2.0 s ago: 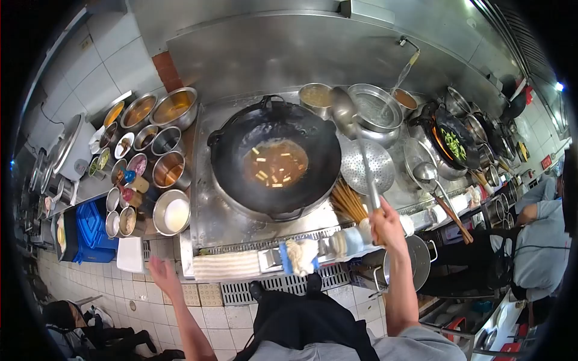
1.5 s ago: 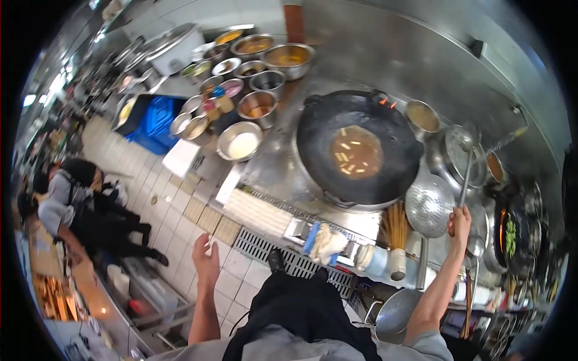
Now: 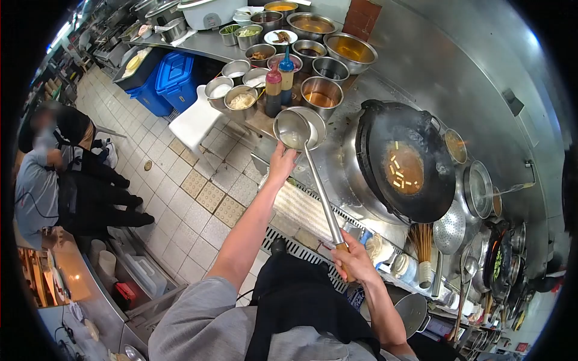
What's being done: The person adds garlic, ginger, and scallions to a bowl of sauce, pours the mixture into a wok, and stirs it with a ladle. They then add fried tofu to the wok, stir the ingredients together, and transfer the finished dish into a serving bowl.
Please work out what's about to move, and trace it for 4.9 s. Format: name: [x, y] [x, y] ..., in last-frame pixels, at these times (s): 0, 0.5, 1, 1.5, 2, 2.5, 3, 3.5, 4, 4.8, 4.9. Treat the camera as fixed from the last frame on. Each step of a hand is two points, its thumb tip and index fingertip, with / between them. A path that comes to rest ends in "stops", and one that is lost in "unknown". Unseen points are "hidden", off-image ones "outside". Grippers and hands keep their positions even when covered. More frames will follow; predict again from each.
long steel ladle with wooden grip: [314, 171] [323, 173] [324, 174] [342, 170] [363, 185] [431, 209] [434, 215] [433, 216] [430, 221] [429, 221] [429, 227]
left hand: [294, 149]/[287, 137] [291, 148]/[284, 139] [291, 150]/[285, 138] [308, 199]/[305, 182] [326, 245]/[328, 228] [325, 251]/[326, 234] [324, 249]/[325, 234] stops
right hand: [333, 253]/[335, 228] [340, 246]/[337, 223] [343, 244]/[338, 224] [365, 255]/[358, 233] [383, 282]/[376, 257] [420, 280]/[418, 261] [420, 262]/[422, 249] [415, 262]/[418, 249] [418, 278]/[420, 261] [416, 275]/[418, 261] [420, 286]/[419, 271]

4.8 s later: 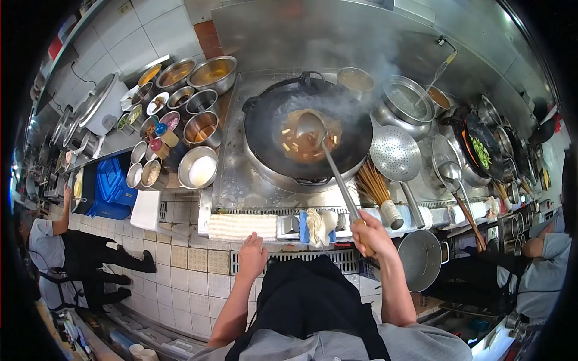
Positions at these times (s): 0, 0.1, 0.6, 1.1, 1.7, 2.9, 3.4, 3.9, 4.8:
long steel ladle with wooden grip: [334, 169] [336, 174] [329, 167] [329, 163] [344, 158] [342, 148] [377, 152] [420, 126] [393, 202]
right hand: [355, 228]/[354, 212] [365, 236]/[361, 220] [354, 226]/[354, 210] [359, 223]/[356, 208] [368, 217]/[366, 199] [367, 204]/[366, 184] [403, 229]/[405, 207] [421, 171]/[426, 158] [390, 256]/[400, 239]

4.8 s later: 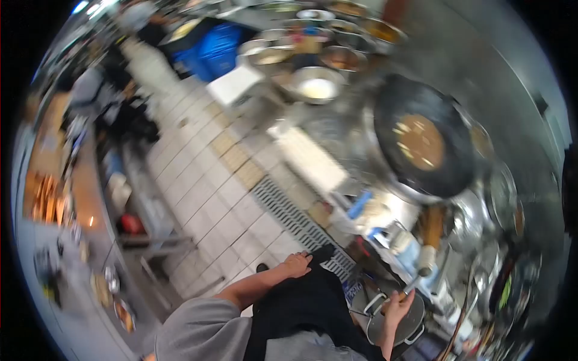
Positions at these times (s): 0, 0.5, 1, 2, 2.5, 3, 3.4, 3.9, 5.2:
long steel ladle with wooden grip: [438, 253] [439, 244] [440, 235] [442, 208] [448, 191] [440, 198] [439, 200] [441, 195] [316, 107]
shallow steel bowl: hidden [120, 317] [121, 317] [453, 127] [417, 110] [142, 285] hidden hidden hidden
fried tofu pieces: hidden [120, 318] [123, 316] [429, 145] [421, 142] stops
left hand: [310, 270]/[310, 256] [148, 297]/[151, 295] [131, 323]/[132, 322] [431, 138]/[427, 135] [388, 121]/[382, 124] [156, 285]/[151, 283] [149, 301]/[146, 298] [139, 280]/[138, 276] [297, 85]/[296, 89]
right hand: [396, 293]/[414, 288] [403, 283]/[404, 285] [396, 287]/[400, 286] [426, 265]/[425, 255] [407, 250]/[423, 237] [389, 251]/[404, 242] [390, 248]/[397, 247] [400, 253]/[410, 246] [308, 171]/[314, 160]

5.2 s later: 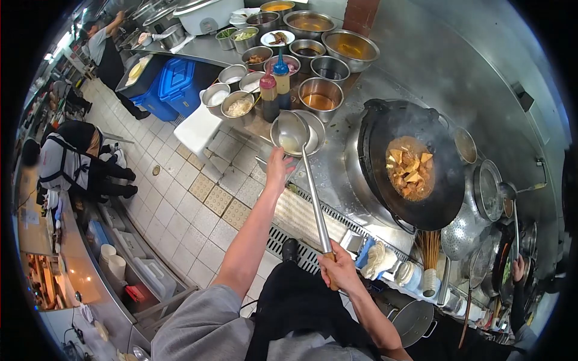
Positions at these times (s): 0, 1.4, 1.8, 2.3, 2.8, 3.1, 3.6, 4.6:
long steel ladle with wooden grip: [310, 179] [323, 181] [335, 203] [394, 223] [460, 219] [460, 218] [452, 216] [453, 232]
black wok: [415, 167] [415, 167] [415, 167] [415, 167] [415, 167] [415, 167] [415, 167] [411, 188]
fried tofu pieces: [410, 169] [410, 169] [410, 169] [410, 169] [410, 169] [410, 169] [410, 169] [418, 181]
crumpled white cloth: [378, 260] [378, 260] [378, 260] [378, 260] [383, 252] [377, 254] [392, 223] [373, 251]
left hand: [281, 148]/[277, 146] [289, 205]/[293, 201] [324, 265]/[329, 260] [369, 277]/[375, 259] [382, 275]/[389, 253] [389, 257]/[385, 248] [401, 207]/[403, 221] [385, 249]/[385, 249]
right hand: [319, 258]/[320, 240] [341, 267]/[335, 248] [357, 295]/[350, 274] [389, 313]/[385, 292] [429, 287]/[434, 270] [429, 291]/[435, 271] [422, 284]/[431, 266] [431, 310]/[441, 292]

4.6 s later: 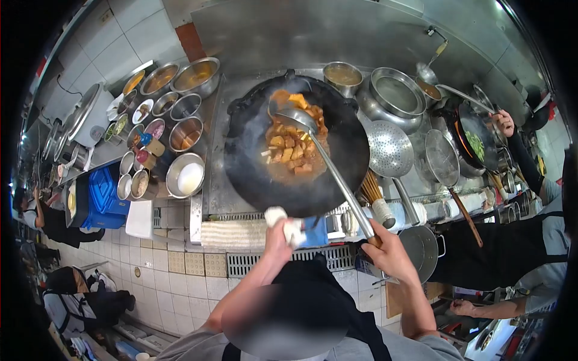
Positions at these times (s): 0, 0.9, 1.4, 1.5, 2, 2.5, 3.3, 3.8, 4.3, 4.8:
long steel ladle with wooden grip: [328, 160] [335, 205] [334, 170] [346, 200] [333, 172] [339, 190] [351, 153] [339, 174] stops
black wok: [297, 150] [296, 155] [297, 155] [298, 152] [299, 151] [299, 153] [295, 132] [295, 135] [297, 153] [297, 155]
fried tofu pieces: [294, 140] [295, 143] [300, 123] [298, 124] [290, 129] [296, 142] [293, 132] [281, 137] [291, 149] [291, 152]
crumpled white cloth: [286, 227] [289, 220] [288, 239] [288, 222] [292, 224] [290, 215] [285, 190] [284, 189] [287, 211] [284, 219]
left hand: [290, 219]/[292, 218] [290, 208]/[292, 210] [292, 229]/[295, 226] [291, 218]/[293, 218] [294, 217]/[297, 217] [293, 204]/[295, 207] [286, 181]/[287, 183] [288, 181]/[287, 183] [291, 201]/[290, 203] [288, 216]/[289, 216]
right hand: [367, 246]/[367, 222] [385, 285]/[383, 260] [372, 254]/[377, 229] [377, 268]/[379, 241] [371, 250]/[376, 225] [386, 266]/[387, 239] [358, 220]/[365, 203] [365, 253]/[366, 229] [385, 256]/[385, 229] [387, 261]/[389, 234]

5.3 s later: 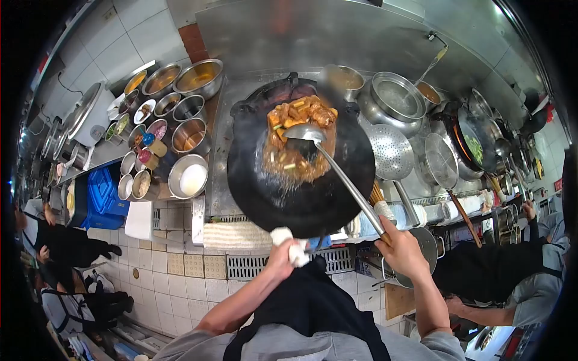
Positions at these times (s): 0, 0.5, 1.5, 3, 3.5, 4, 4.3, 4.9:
long steel ladle with wooden grip: [340, 172] [337, 181] [336, 174] [312, 209] [312, 209] [302, 243] [309, 299] outside
black wok: [301, 167] [302, 156] [299, 161] [307, 180] [305, 180] [285, 197] [313, 253] outside
fried tofu pieces: [302, 119] [296, 153] [294, 137] [290, 174] [292, 172] [296, 191] [326, 242] outside
crumpled white cloth: [291, 247] [291, 215] [285, 226] [267, 256] [256, 251] [217, 240] [217, 266] outside
left hand: [295, 238]/[297, 235] [293, 210]/[295, 212] [289, 219]/[291, 220] [271, 246]/[270, 243] [264, 245]/[270, 242] [224, 240]/[229, 238] [222, 271]/[228, 266] outside
right hand: [382, 244]/[387, 218] [386, 248]/[386, 223] [373, 248]/[376, 222] [338, 259]/[347, 245] [357, 251]/[338, 262] [289, 305]/[281, 292] outside/[265, 348] outside

